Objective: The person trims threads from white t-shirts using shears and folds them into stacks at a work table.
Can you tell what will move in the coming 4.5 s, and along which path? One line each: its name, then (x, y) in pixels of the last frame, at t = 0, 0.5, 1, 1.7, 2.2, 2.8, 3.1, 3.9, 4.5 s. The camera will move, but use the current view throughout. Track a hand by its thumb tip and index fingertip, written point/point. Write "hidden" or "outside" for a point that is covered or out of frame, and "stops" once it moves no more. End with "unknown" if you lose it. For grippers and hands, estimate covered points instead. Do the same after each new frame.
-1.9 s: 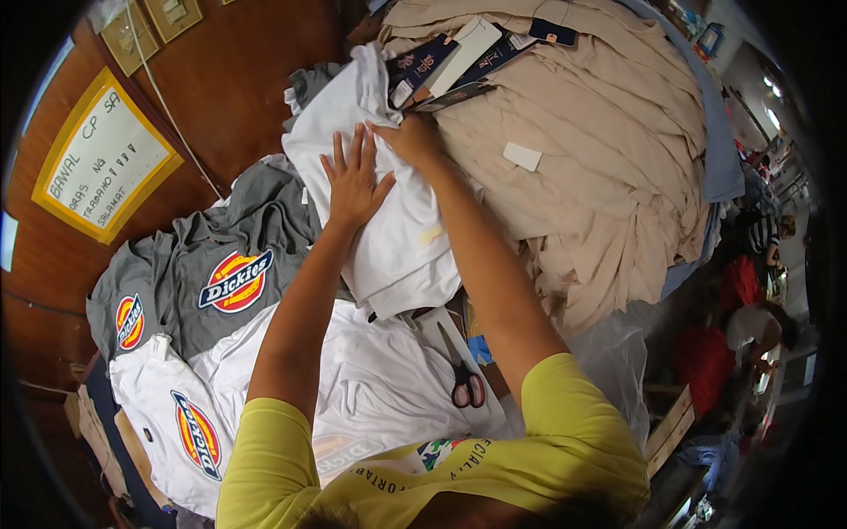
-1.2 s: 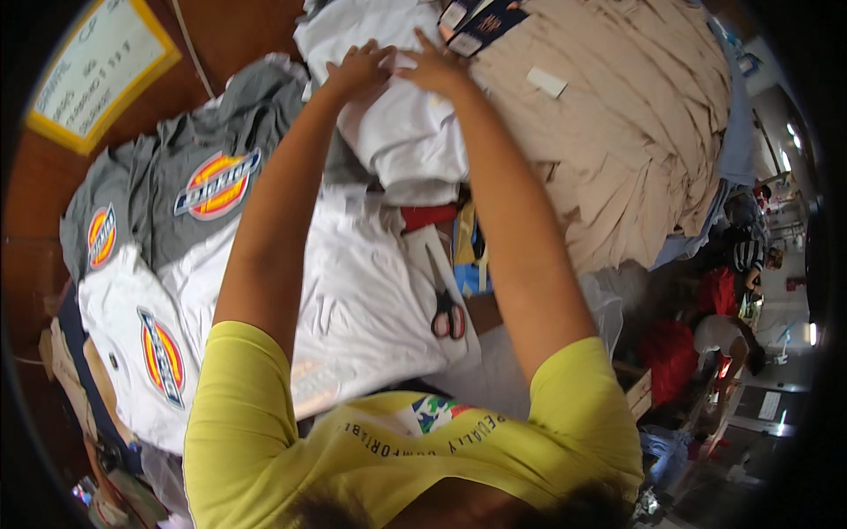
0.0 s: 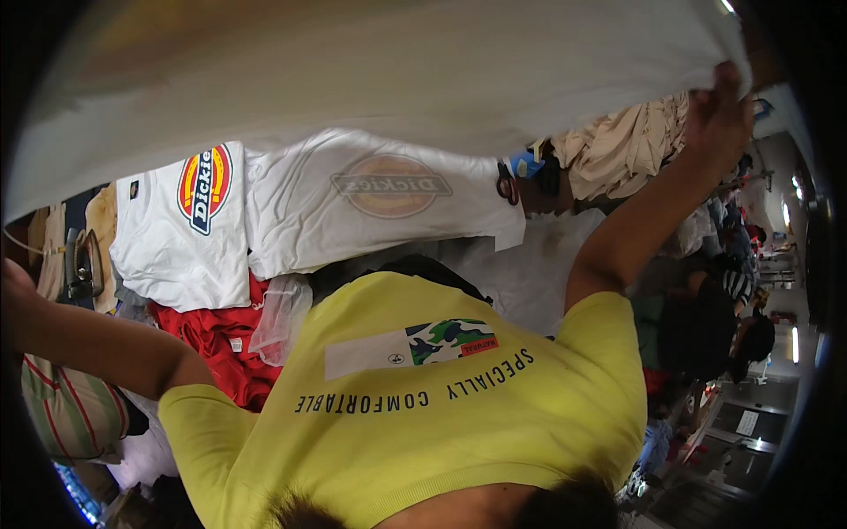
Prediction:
white Dickies t-shirt: (397, 73) (347, 148) (344, 145) (316, 148) (322, 153) (328, 149) stops
black-handled shears: (507, 180) (507, 180) (507, 180) (507, 180) (507, 180) (508, 179) (431, 210) (410, 223) (402, 222)
right hand: (718, 64)/(723, 55) outside (482, 192)/(473, 169) (426, 233)/(425, 221) (504, 187)/(513, 179) (510, 191)/(512, 173) (441, 236)/(436, 205) (430, 249)/(421, 224) (415, 253)/(412, 221)

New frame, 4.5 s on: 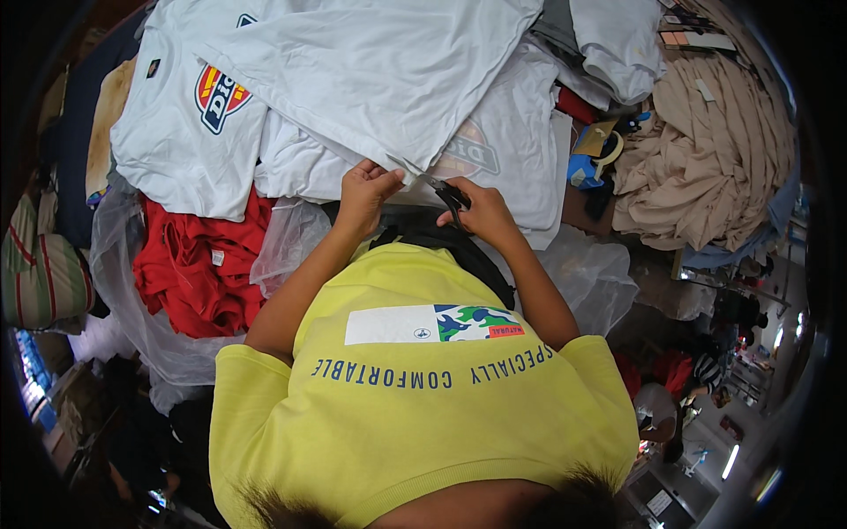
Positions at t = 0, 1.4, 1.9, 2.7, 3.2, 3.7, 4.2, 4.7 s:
white Dickies t-shirt: (384, 71) (380, 59) (380, 56) (377, 45) (375, 43) (377, 38) stops
black-handled shears: (439, 188) (400, 156) (395, 152) (375, 137) (355, 126) (344, 117) (336, 112) (329, 103)
left hand: (398, 171)/(392, 159) (371, 149)/(368, 134) (360, 143)/(357, 128) (353, 134)/(349, 119) (348, 132)/(344, 115) (337, 124)/(334, 108) (329, 120)/(325, 103) (325, 115)/(319, 97)
right hand: (439, 223)/(448, 187) (414, 198)/(429, 158) (409, 196)/(425, 157) (398, 181)/(412, 147) (386, 177)/(402, 138) (384, 164)/(396, 129) (377, 159)/(388, 122) (370, 153)/(382, 113)

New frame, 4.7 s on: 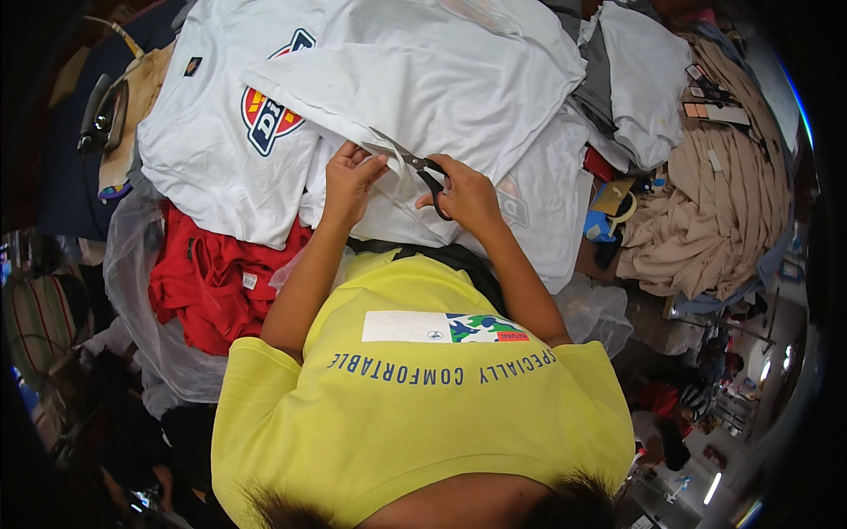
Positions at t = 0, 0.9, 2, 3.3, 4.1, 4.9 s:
white Dickies t-shirt: (443, 82) (441, 76) (442, 74) (439, 72) (436, 68) (433, 63)
black-handled shears: (416, 163) (408, 153) (389, 138) (392, 137) (372, 127) (366, 126)
left hand: (382, 156)/(375, 135) (370, 144)/(359, 121) (350, 134)/(334, 108) (335, 121)/(302, 93) (332, 122)/(294, 92) (313, 119)/(279, 92)
right hand: (422, 200)/(436, 163) (415, 188)/(430, 151) (398, 175)/(411, 137) (393, 169)/(404, 132) (383, 163)/(390, 122) (377, 159)/(386, 121)

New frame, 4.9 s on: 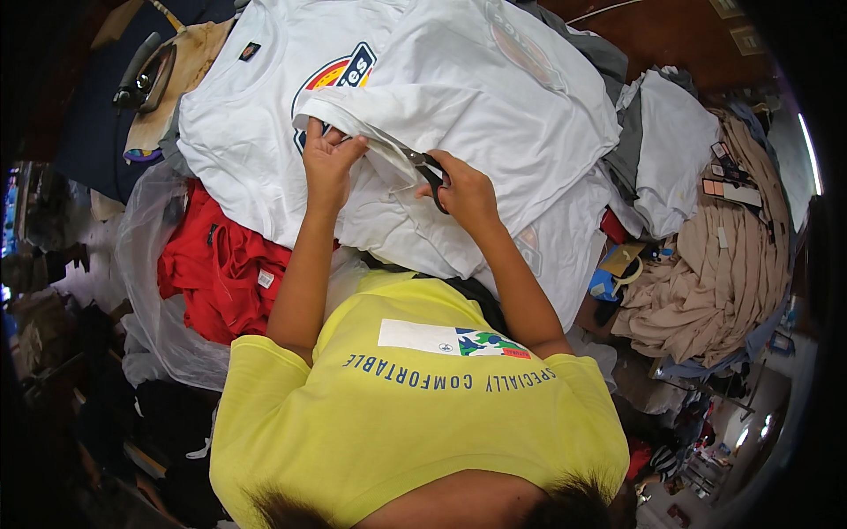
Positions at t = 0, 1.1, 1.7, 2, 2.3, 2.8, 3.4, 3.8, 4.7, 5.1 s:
white Dickies t-shirt: (483, 106) (484, 103) (485, 105) (484, 106) (486, 103) (487, 103) (487, 112) (484, 120) (505, 169) (496, 166)
black-handled shears: (413, 156) (405, 150) (398, 148) (398, 148) (398, 147) (395, 148) (400, 155) (456, 248) (604, 279) (563, 235)
left hand: (367, 139)/(336, 102) (359, 141)/(335, 103) (360, 141)/(340, 106) (363, 143)/(343, 109) (367, 147)/(347, 112) (353, 143)/(338, 113) (353, 145)/(340, 114) (297, 120)/(289, 97) (378, 158)/(376, 140) (465, 224)/(456, 219)
right hand: (417, 190)/(433, 156) (414, 183)/(425, 148) (407, 184)/(421, 142) (402, 186)/(421, 144) (405, 182)/(420, 144) (398, 185)/(418, 141) (398, 198)/(419, 158) (460, 261)/(468, 239) (586, 277)/(604, 272) (546, 244)/(561, 236)

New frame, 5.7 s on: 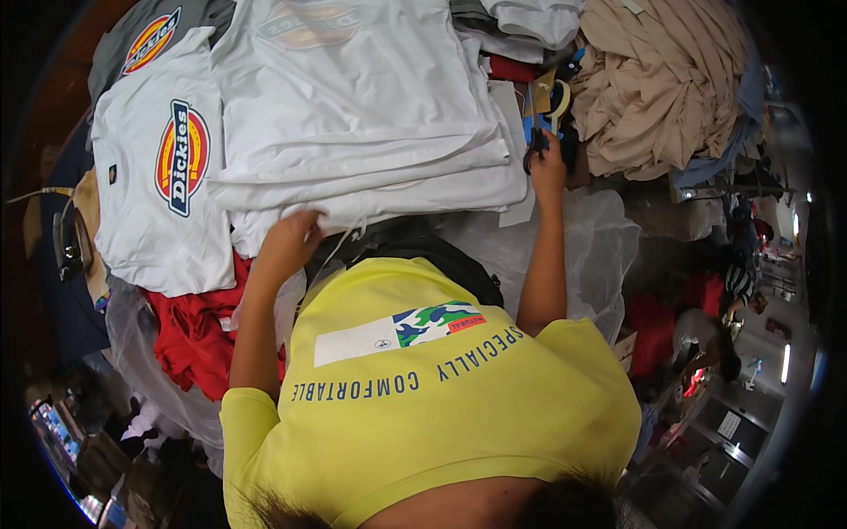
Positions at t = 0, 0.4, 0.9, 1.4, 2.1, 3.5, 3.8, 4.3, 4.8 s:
white Dickies t-shirt: (355, 99) (358, 104) (348, 117) (354, 87) (324, 160) (344, 102) (336, 111) (346, 120) (316, 115)
black-handled shears: (536, 135) (522, 160) stops
left hand: (317, 239)/(319, 222) (342, 210)/(353, 185) (309, 264)/(303, 235) (365, 147)/(361, 119) (239, 122)/(231, 93) (261, 160)/(282, 128) (248, 174)/(267, 150) (274, 247)/(279, 229) (331, 138)/(319, 127)
right hand: (529, 153)/(540, 131) (513, 141)/(510, 136) (375, 156)/(364, 130) (385, 81)/(425, 20) (449, 72)/(612, 77) (439, 199)/(431, 178) (442, 205)/(440, 189) (527, 179)/(532, 161) (268, 104)/(261, 84)

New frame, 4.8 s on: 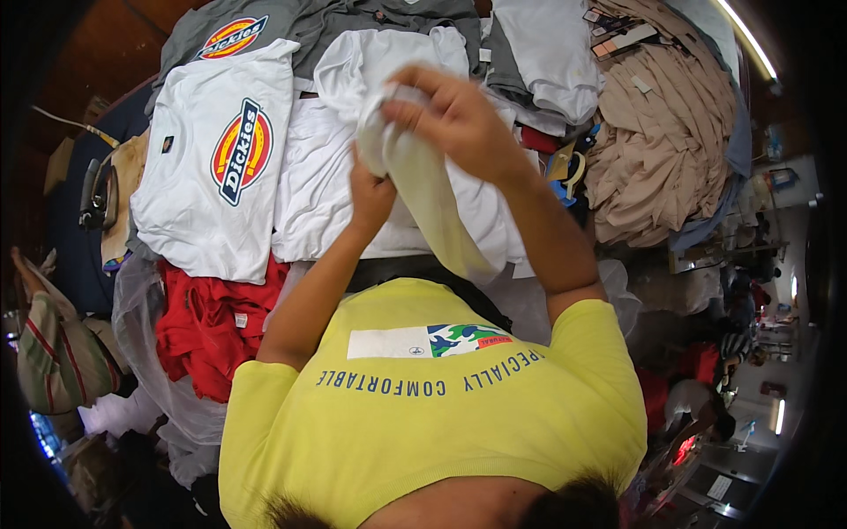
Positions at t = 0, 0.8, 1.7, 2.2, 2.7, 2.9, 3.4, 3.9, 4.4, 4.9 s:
white Dickies t-shirt: (404, 139) (394, 173) (404, 138) (411, 112) (580, 19) (396, 109) (395, 177) (412, 181) stops
left hand: (398, 166)/(392, 154) (277, 196)/(282, 187) unknown
right hand: (398, 111)/(390, 97) (480, 231)/(481, 205) unknown

